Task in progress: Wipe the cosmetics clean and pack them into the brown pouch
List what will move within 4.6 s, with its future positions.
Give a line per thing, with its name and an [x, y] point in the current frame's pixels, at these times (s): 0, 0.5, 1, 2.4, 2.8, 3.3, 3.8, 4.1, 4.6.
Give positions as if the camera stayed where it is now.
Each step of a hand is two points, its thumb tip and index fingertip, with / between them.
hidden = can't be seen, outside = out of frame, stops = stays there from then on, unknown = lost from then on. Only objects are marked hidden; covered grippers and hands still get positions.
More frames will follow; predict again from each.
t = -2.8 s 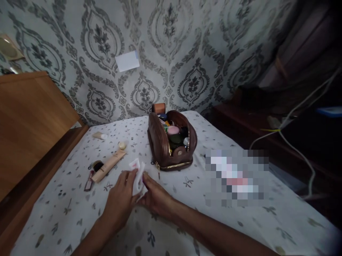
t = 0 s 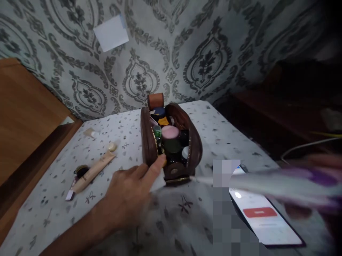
white wipe: [157, 182] [152, 179] [150, 178] [149, 179] [145, 187] [113, 182] [77, 170] [66, 164] [115, 190]
pink and white tube: hidden [178, 127] [179, 131] [160, 139] stops
small jar with black lid: [81, 171] [81, 171] [81, 171] [81, 171] [81, 171] [81, 171] [83, 170] [77, 164] [129, 194]
left hand: [143, 183]/[163, 158] [134, 176]/[161, 153] [136, 176]/[159, 154] [131, 178]/[157, 152] [128, 186]/[154, 159] [105, 192]/[122, 177] [80, 172]/[82, 163] [72, 163]/[77, 158] [115, 191]/[123, 189]

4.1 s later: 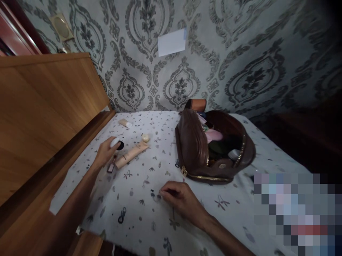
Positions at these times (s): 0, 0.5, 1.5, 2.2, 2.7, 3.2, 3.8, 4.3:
white wipe: [114, 142] [160, 173] [165, 184] [161, 182] [162, 173] [167, 176] [222, 185] [215, 185]
small jar with black lid: [120, 145] [166, 182] [169, 186] [164, 187] [166, 179] [173, 181] [268, 139] [226, 154]
left hand: [122, 143]/[121, 140] [163, 174]/[165, 175] [167, 189]/[169, 176] [165, 179]/[163, 178] [167, 177]/[168, 172] [174, 167]/[176, 169] [231, 187]/[238, 171] [195, 177]/[225, 170]
right hand: [161, 191]/[160, 197] [162, 191]/[162, 177] [163, 194]/[164, 177] [161, 201]/[164, 167] [167, 194]/[166, 167] [169, 195]/[173, 176] [272, 148]/[274, 128] [227, 157]/[221, 148]

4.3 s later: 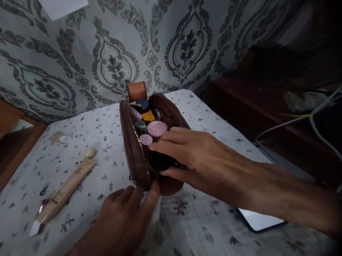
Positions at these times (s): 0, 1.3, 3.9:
white wipe: [156, 210] [155, 220] [102, 234]
small jar with black lid: [162, 159] [151, 174] hidden
left hand: [136, 204]/[165, 181] [134, 208]/[156, 187] [100, 228]/[109, 209]
right hand: [159, 170]/[148, 161] [164, 176]/[165, 193] unknown

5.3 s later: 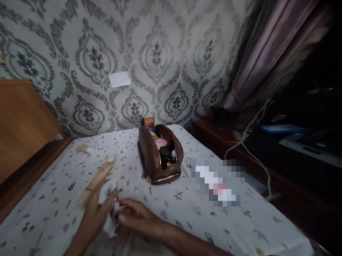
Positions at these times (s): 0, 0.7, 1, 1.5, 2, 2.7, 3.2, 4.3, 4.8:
white wipe: [108, 203] [125, 193] [115, 197] [123, 193] [118, 199] [113, 198] [114, 200] [119, 207] [116, 206]
pink lip gloss bottle: [116, 208] [130, 200] [119, 203] [123, 202] [122, 204] [119, 201] [121, 206] [128, 194] [126, 197]
left hand: [114, 188]/[113, 183] [128, 185]/[126, 172] [117, 176]/[121, 185] [127, 191]/[132, 178] [119, 187]/[125, 175] [116, 186]/[118, 180] [119, 189]/[122, 184] [127, 202]/[132, 198] [124, 195]/[127, 191]
right hand: [120, 222]/[111, 209] [129, 195]/[127, 200] [125, 204]/[122, 208] [124, 201]/[124, 198] [126, 201]/[124, 187] [126, 205]/[120, 194] [123, 209]/[121, 209] [131, 193]/[127, 184] [129, 196]/[124, 190]

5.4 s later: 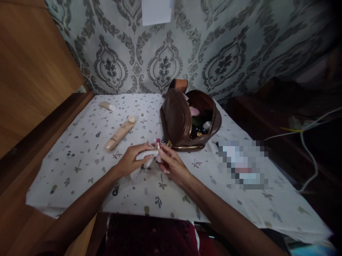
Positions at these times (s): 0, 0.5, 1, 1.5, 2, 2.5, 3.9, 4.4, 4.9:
white wipe: [145, 158] [143, 154] [137, 162] [141, 165] [150, 161] [186, 152] [187, 140] [185, 142] [183, 147]
pink lip gloss bottle: [158, 151] [153, 156] [152, 157] [162, 151] [191, 144] [234, 115] [217, 121] [199, 127] [197, 130]
left hand: [153, 155]/[155, 153] [149, 149]/[149, 148] [147, 146]/[152, 141] [153, 152]/[152, 155] [158, 147]/[158, 143] [179, 147]/[195, 138] [181, 139]/[194, 136] [180, 143]/[194, 139] [176, 145]/[190, 142]
right hand: [157, 149]/[154, 148] [154, 153]/[150, 151] [154, 154]/[150, 153] [160, 152]/[164, 150] [187, 150]/[193, 146] [234, 113]/[233, 112] [217, 120]/[215, 122] [202, 129]/[201, 126] [208, 123]/[206, 124]

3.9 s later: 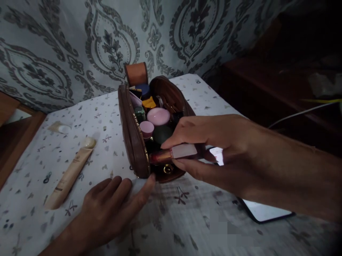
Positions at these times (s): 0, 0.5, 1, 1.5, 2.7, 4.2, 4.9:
white wipe: [139, 191] [138, 193] [134, 205] [108, 226] [86, 224] [95, 200] [100, 224]
pink lip gloss bottle: [179, 152] [157, 159] [154, 164] stops
small jar with cream-yellow lid: [89, 143] [89, 143] [89, 143] [89, 143] [122, 182] [134, 171] [118, 193]
left hand: [129, 192]/[153, 176] [130, 197]/[154, 182] [123, 203]/[149, 188] [98, 218]/[123, 199] [90, 225]/[97, 208] [104, 214]/[112, 198] [100, 195]/[116, 196]
right hand: [173, 158]/[171, 165] [158, 168]/[153, 167] [161, 164]/[160, 163] [154, 174]/[164, 180] [83, 238]/[92, 230] [117, 202]/[112, 192] outside/[86, 222]

